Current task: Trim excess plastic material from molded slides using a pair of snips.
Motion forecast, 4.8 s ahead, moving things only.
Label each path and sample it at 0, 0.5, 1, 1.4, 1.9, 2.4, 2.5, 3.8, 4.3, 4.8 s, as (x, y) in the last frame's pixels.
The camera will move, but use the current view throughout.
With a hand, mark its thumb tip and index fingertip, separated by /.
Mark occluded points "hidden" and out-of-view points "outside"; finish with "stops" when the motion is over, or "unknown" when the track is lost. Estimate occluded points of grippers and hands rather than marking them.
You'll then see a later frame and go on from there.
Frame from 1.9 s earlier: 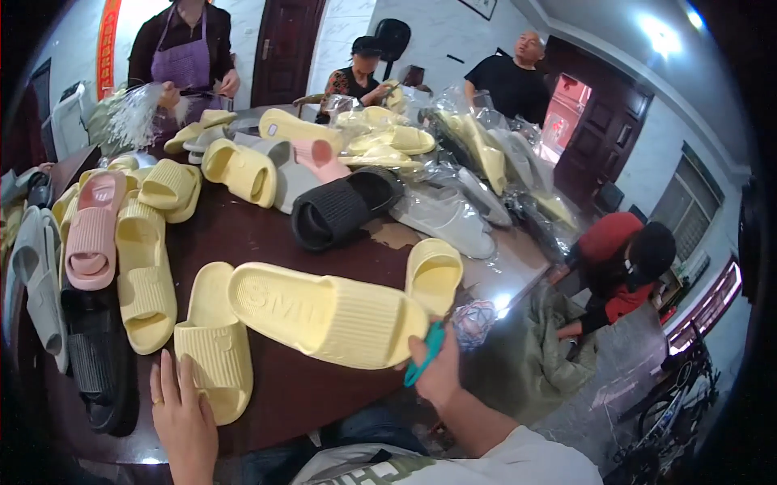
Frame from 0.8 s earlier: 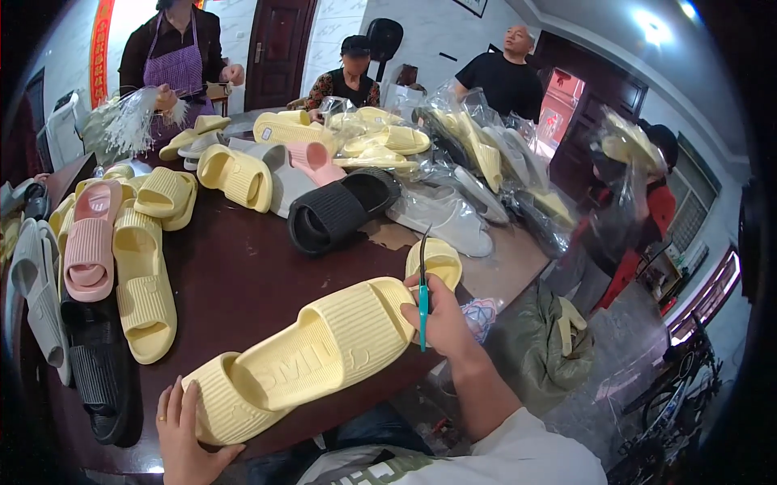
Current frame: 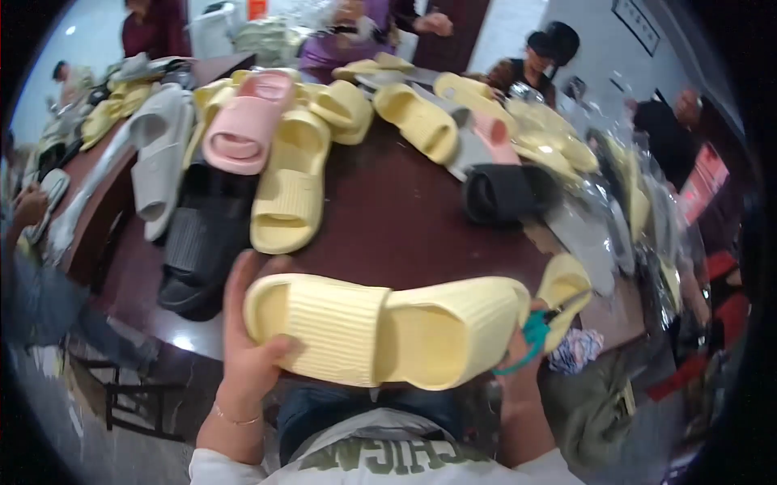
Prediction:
teal-handled snips: (538, 331) (499, 328) (482, 334) (470, 344) (470, 333) (470, 341) (472, 342) (502, 344) (506, 335) (511, 352)
yellow ribbed slide: (437, 330) (331, 193) (177, 101) (168, 111) (178, 109) stops
yellow ribbed slide: (346, 330) (245, 256) (169, 140) (152, 158) stops
black ribbed slide: (500, 194) (500, 194) (500, 194) (500, 194) (500, 194) (493, 194) (495, 194) (443, 280) stops
left hand: (306, 352)/(257, 263) (186, 279)/(169, 252) (155, 174)/(142, 169) (138, 196)/(128, 190) (278, 222)/(272, 176) (469, 198)/(455, 180) (472, 199)/(459, 182) (425, 397)/(456, 365) unknown
right hand: (505, 324)/(524, 302) (487, 303)/(494, 283) (457, 334)/(464, 311) (446, 344)/(454, 320) (441, 349)/(463, 313) (448, 354)/(463, 322) (449, 355)/(463, 322) (486, 325)/(495, 307) (493, 321)/(492, 305) (490, 338)/(495, 320)

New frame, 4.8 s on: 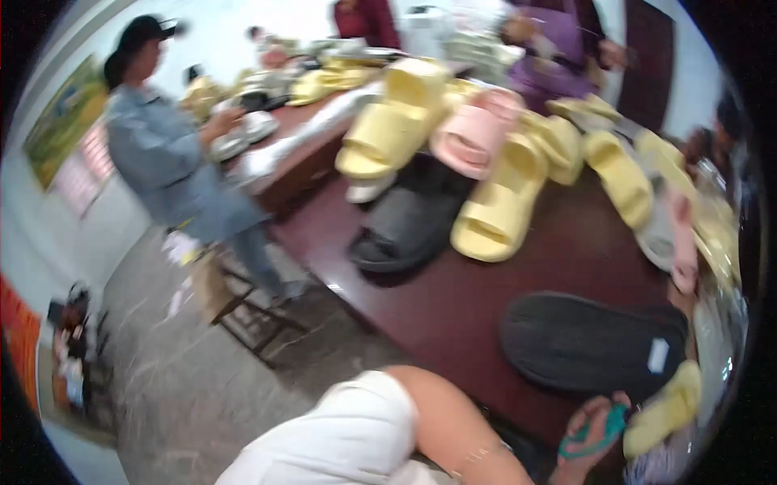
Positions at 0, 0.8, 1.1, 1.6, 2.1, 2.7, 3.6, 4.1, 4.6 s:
teal-handled snips: (603, 430) (637, 405) (640, 397) (643, 379) (652, 392) (655, 467) (649, 426) (627, 444) (574, 443)
black ribbed slide: (592, 343) (567, 377) (576, 390) (587, 397) (571, 377) (567, 364) (536, 367) (559, 280) (560, 279)
black ribbed slide: hidden (653, 330) (650, 335) (644, 339) (651, 329) (651, 322) (608, 374) (631, 329) (622, 319)
blue-bordered white sticker: (658, 355) (643, 374) (649, 373) (647, 374) (644, 375) hidden hidden hidden hidden
blue-bordered white sticker: hidden hidden hidden hidden hidden hidden hidden (646, 241) (672, 277)
right hand: (597, 409)/(609, 394) (622, 386)/(648, 382) (630, 382)/(654, 380) (627, 384)/(656, 372) (627, 383)/(655, 375) (649, 472)/(676, 452) (640, 416)/(665, 406) (632, 417)/(638, 414) (555, 425)/(580, 410)

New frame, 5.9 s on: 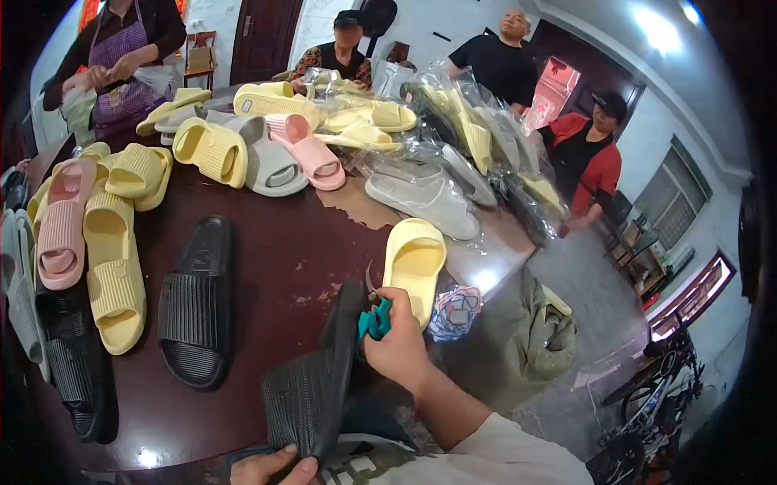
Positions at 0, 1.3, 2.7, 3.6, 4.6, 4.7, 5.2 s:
teal-handled snips: (375, 313) (366, 310) (384, 310) (492, 301) (375, 352) (380, 349) (398, 307)
black ribbed slide: (316, 388) (292, 376) (277, 373) (274, 367) (302, 308) (308, 304) (306, 290)
left hand: (309, 474)/(314, 462) (258, 452)/(242, 431) (224, 439)/(198, 414) (200, 430)/(169, 398) (337, 420)/(331, 379) (301, 410)/(288, 364) (207, 397)/(183, 341)
right hand: (364, 330)/(376, 292) (352, 322)/(368, 291) (354, 324)/(375, 294) (487, 308)/(504, 282) (347, 378)/(360, 329) (356, 366)/(370, 323) (387, 309)/(387, 274)

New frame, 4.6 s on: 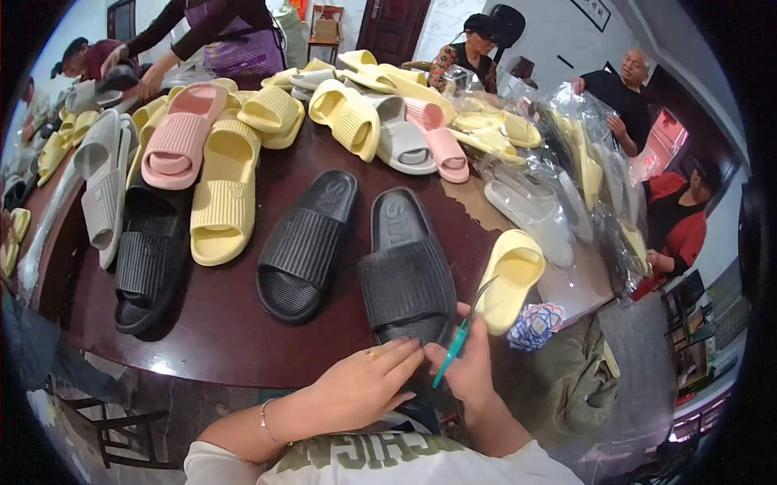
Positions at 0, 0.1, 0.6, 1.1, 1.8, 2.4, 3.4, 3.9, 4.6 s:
teal-handled snips: (460, 336) (462, 337) (493, 303) (519, 304) (447, 304) (401, 342) (430, 327) (422, 340) (415, 140)
black ribbed slide: (306, 246) (306, 246) (297, 249) (290, 320) (288, 314) (229, 255) (122, 149) (104, 146) (104, 146)
black ribbed slide: (408, 276) (409, 277) (412, 264) (417, 332) (372, 339) (309, 329) (142, 114) (133, 107) (133, 107)
left hand: (404, 386)/(420, 343) (375, 366)/(388, 317) (284, 328)/(288, 269) (253, 369)/(257, 288) (253, 364)/(244, 281) (243, 354)/(304, 299) (94, 177)/(104, 175) unknown
right hand: (427, 351)/(453, 312) (436, 345)/(461, 310) (482, 301)/(494, 270) (501, 324)/(497, 291) (423, 320)/(422, 293) (374, 354)/(382, 320) (400, 329)/(412, 305) (392, 344)/(404, 319) (392, 145)/(413, 137)

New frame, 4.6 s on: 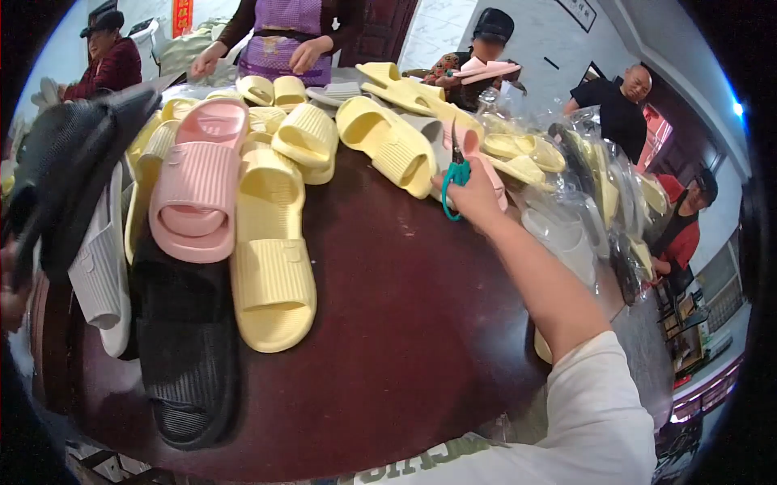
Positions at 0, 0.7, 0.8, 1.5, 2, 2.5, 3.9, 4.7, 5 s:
teal-handled snips: (456, 175) (501, 282) (514, 333) (409, 238) (461, 345) (536, 345) (512, 288) (579, 350) (588, 354)
yellow ribbed slide: (401, 155) (435, 241) (449, 293) (384, 388) (409, 371) (411, 339) (440, 362) (368, 330) (407, 342)
yellow ribbed slide: (368, 127) (393, 186) (408, 231) (386, 305) (424, 284) (472, 312) hidden (415, 282) (461, 304)
blue-bordered white sticker: hidden hidden hidden hidden hidden (451, 288) (488, 292) hidden hidden
left hand: (273, 483)/outside outside outside (357, 433)/(337, 399) (396, 416)/(360, 365) (375, 423)/(389, 400) (451, 441)/(460, 418) (317, 406)/(324, 356) (340, 417)/(370, 385)
right hand: (433, 181)/(452, 170) (484, 264)/(482, 252) (492, 323)/(498, 302) (399, 252)/(412, 223) (439, 364)/(454, 325) (511, 353)/(533, 319) (505, 291)/(517, 269) (578, 361)/(582, 341) (580, 355)/(595, 334)

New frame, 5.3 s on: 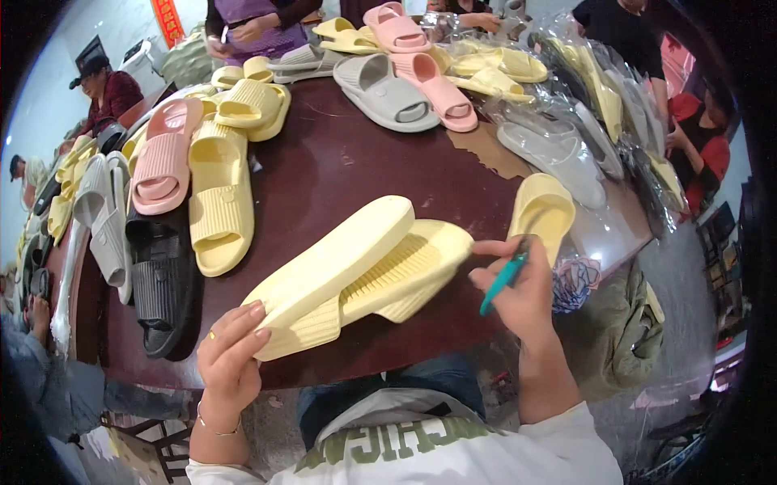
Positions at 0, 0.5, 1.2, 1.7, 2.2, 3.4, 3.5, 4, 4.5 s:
teal-handled snips: (510, 272) (518, 270) (533, 308) (523, 344) (412, 271) (562, 296) (565, 296) (488, 330) (531, 268)
yellow ribbed slide: (322, 276) (327, 288) (298, 224) (298, 224) (298, 224) (298, 224) (298, 224) (298, 224) (282, 234)
yellow ribbed slide: (410, 269) (429, 269) (449, 232) (268, 283) (377, 321) (362, 304) (371, 303) (375, 280) (427, 213)
blue-bordered white sticker: hidden hidden hidden (207, 249) (360, 257) hidden hidden hidden hidden
left hand: (252, 340)/(263, 331) (251, 343)/(265, 332) (267, 314)/(234, 265) (329, 353)/(297, 285) (404, 381)/(387, 317) (346, 365)/(326, 290) (361, 354)/(341, 288) (335, 293)/(325, 260) (262, 274)/(242, 216)
right hand: (482, 273)/(504, 247) (484, 270)/(511, 253) (516, 290)/(533, 276) (485, 373)/(488, 336) (377, 278)/(393, 234) (570, 307)/(570, 282) (574, 310)/(573, 284) (446, 330)/(478, 301) (518, 242)/(531, 226)

